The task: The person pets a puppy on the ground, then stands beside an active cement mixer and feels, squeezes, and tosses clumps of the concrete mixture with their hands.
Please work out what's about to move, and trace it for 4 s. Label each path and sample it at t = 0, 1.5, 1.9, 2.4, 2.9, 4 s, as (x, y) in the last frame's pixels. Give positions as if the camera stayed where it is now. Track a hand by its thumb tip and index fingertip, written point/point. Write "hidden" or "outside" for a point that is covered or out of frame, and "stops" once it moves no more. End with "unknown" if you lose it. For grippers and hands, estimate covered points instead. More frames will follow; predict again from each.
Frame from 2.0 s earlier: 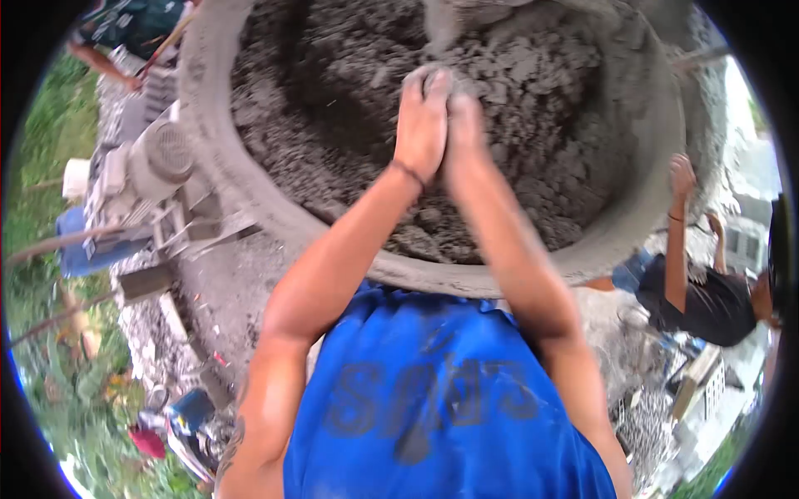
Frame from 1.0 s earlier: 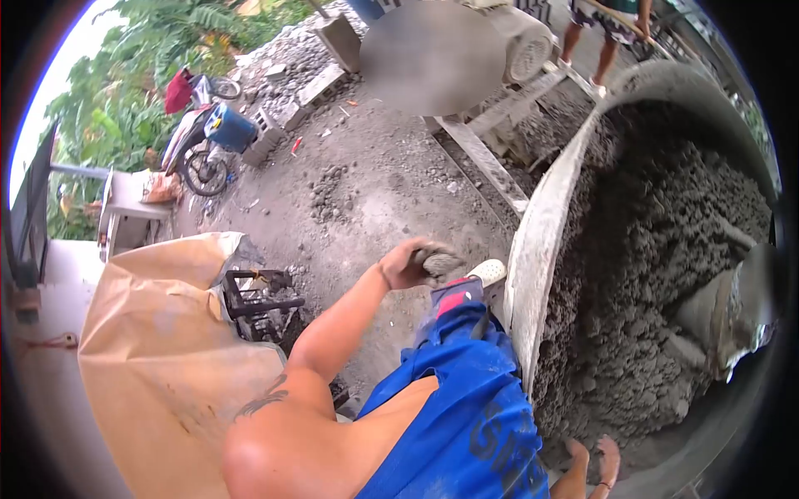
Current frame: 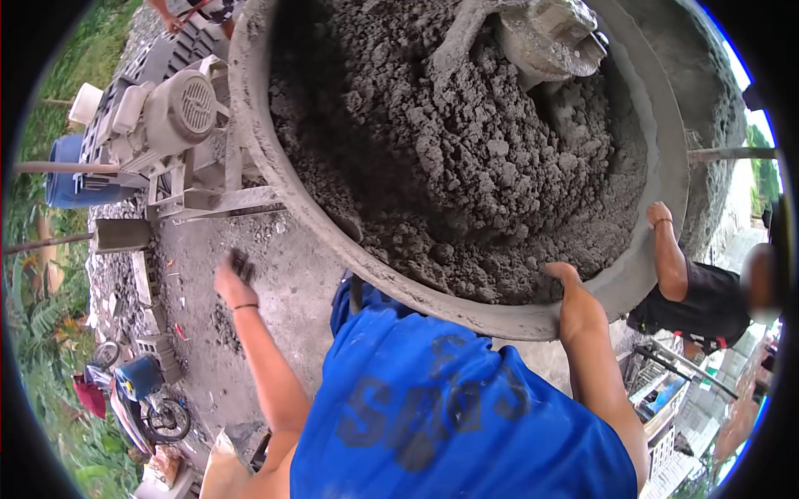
left hand: (226, 253)/(230, 249) (425, 154)/(403, 91) (393, 184)/(402, 128) (359, 215)/(377, 200) (357, 220)/(371, 199) (375, 197)/(372, 173)
right hand: (548, 273)/(546, 271) (572, 201)/(566, 201) (586, 218)/(582, 216) (656, 177)/(647, 163) (608, 228)/(603, 225) (440, 182)/(447, 188)

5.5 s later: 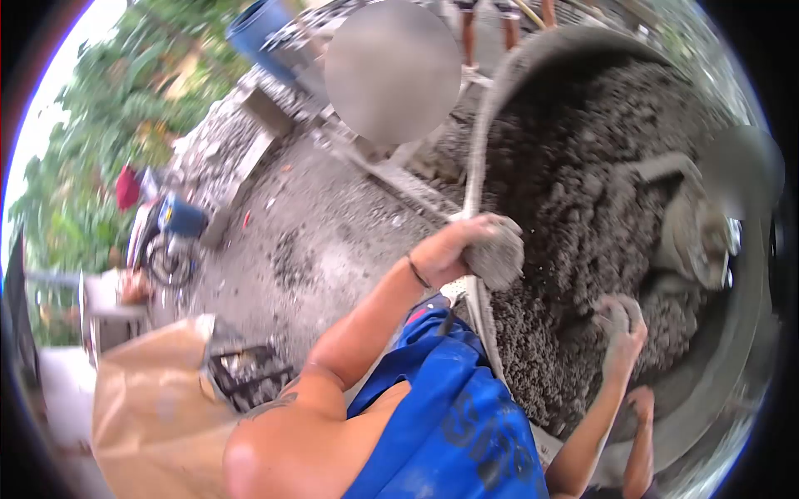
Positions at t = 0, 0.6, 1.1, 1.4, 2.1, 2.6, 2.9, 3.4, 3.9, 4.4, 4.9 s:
gray concrete clump: (496, 256) (266, 265) hidden hidden hidden hidden hidden hidden hidden hidden hidden
gray concrete clump: hidden hidden hidden hidden hidden hidden hidden hidden (497, 149) (466, 240) (474, 239)
left hand: (493, 226)/(515, 227) (256, 259)/(265, 253) (360, 104)/(365, 104) (477, 83)/(462, 73) (475, 97)/(471, 90) (472, 104)/(464, 102) (472, 110)/(463, 106) (483, 118)/(483, 118) (489, 144)/(490, 146) (464, 246)/(465, 247) (492, 252)/(493, 253)
right hand: (616, 303)/(606, 302) (594, 344)/(608, 348) (606, 339)/(610, 349) (589, 319)/(594, 331) (625, 288)/(637, 288) (655, 325)/(657, 323) (667, 344)/(672, 345) (580, 311)/(578, 315) (547, 283)/(548, 270) (515, 301)/(508, 301) (532, 258)/(530, 250)

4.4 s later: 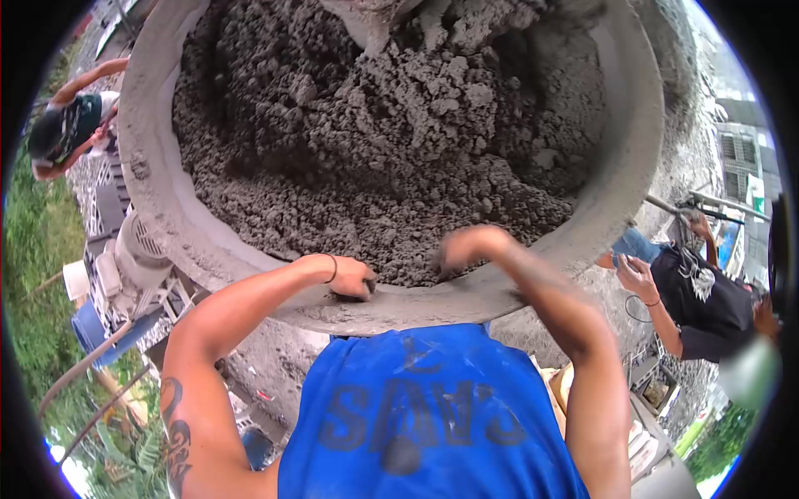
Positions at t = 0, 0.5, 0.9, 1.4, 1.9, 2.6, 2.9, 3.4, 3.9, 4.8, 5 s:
gray concrete clump: (361, 289) (363, 280) (367, 259) (276, 350) hidden hidden hidden hidden hidden hidden hidden
left hand: (368, 301)/(368, 288) (386, 270)/(387, 260) (354, 208)/(389, 222) (257, 344)/(265, 340) (198, 462)/(203, 466) (180, 214)/(158, 191) (192, 206)/(165, 173) (224, 249)/(207, 197) (255, 260)/(243, 214) (228, 241)/(227, 204) (216, 219)/(214, 189)
right hand: (451, 262)/(445, 259) (416, 245)/(404, 232) (359, 242)/(358, 184) (437, 180)/(438, 133) (425, 158)/(437, 111) (427, 162)/(452, 128) (419, 176)/(451, 145) (437, 153)/(460, 153) (511, 115)/(505, 128) (500, 110)/(483, 110) (410, 108)/(410, 110)

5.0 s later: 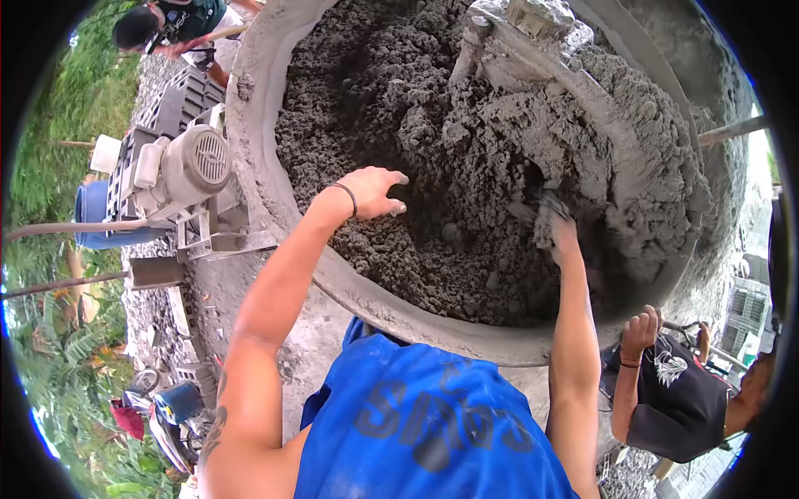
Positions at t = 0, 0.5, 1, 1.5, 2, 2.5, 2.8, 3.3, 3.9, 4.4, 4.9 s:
gray concrete clump: hidden hidden (450, 232) (447, 234) (443, 259) (428, 286) (332, 258) (347, 392) hidden hidden hidden
left hand: (400, 207)/(400, 180) (406, 199)/(398, 182) (436, 232)/(445, 218) (451, 246)/(449, 245) (449, 262)/(447, 261) (424, 303)/(434, 290) (353, 255)/(349, 248) (344, 379)/(351, 381) (157, 252)/(156, 247) (289, 151)/(273, 108) (310, 207)/(326, 193)
right hand: (550, 209)/(545, 208) (499, 232)/(518, 208) (486, 281)/(487, 272) (515, 269)/(519, 261) (542, 288)/(547, 283) (533, 319)/(540, 305) (529, 271)/(533, 265) (521, 188)/(532, 173) (467, 150)/(490, 139) (478, 143)/(500, 121) (564, 159)/(557, 153)

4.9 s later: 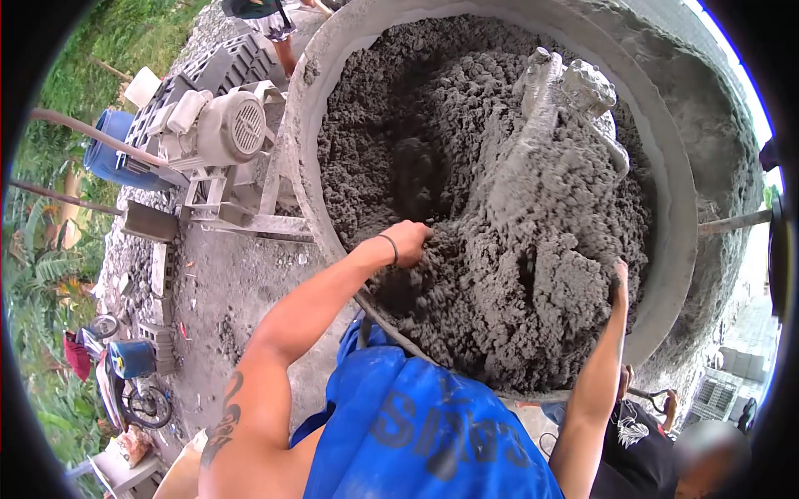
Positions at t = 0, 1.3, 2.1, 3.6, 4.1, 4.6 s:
gray concrete clump: hidden hidden hidden (476, 358) (233, 285) (303, 374)
left hand: (412, 251)/(428, 241) (428, 224)/(416, 216) (421, 278)/(413, 262) (479, 371)/(481, 351) (218, 275)/(238, 260) (304, 365)/(307, 368)
right hand: (604, 260)/(600, 253) (529, 286)/(544, 277) (526, 286)/(543, 280) (519, 294)/(522, 290) (534, 233)/(535, 225) (456, 187)/(459, 171)

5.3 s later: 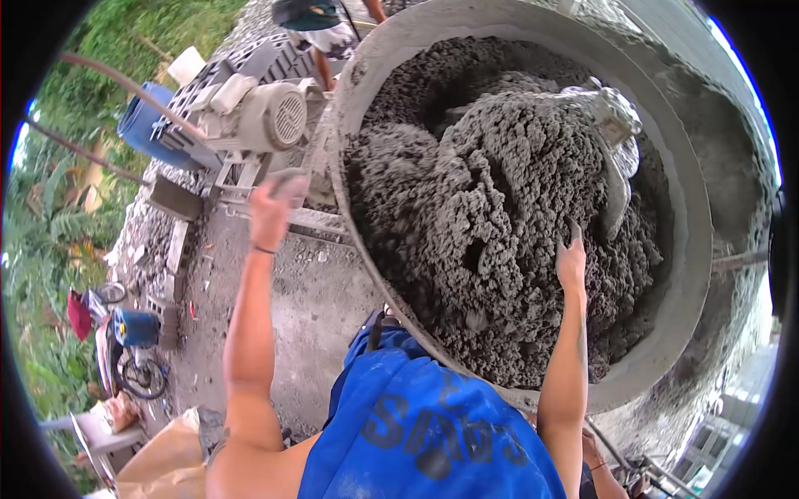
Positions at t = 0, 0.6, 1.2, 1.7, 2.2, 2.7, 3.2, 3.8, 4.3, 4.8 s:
gray concrete clump: hidden hidden hidden hidden hidden hidden (541, 317) (428, 249) (373, 203) (372, 203)
left hand: (300, 179)/(301, 173) (392, 192)/(393, 180) (400, 202)/(398, 189) (399, 208)/(395, 193) (405, 211)/(401, 197) (406, 214)/(402, 201) (410, 220)/(406, 206) (431, 234)/(440, 231) (382, 209)/(378, 189) (378, 208)/(376, 189)
right hand: (559, 235)/(571, 219) (599, 273)/(597, 267) (631, 304)/(630, 316) (502, 286)/(510, 282) (448, 294)/(449, 291) (531, 294)/(531, 290) (542, 319)/(540, 316) (490, 237)/(493, 225) (509, 247)/(532, 241) (521, 269)/(531, 274)

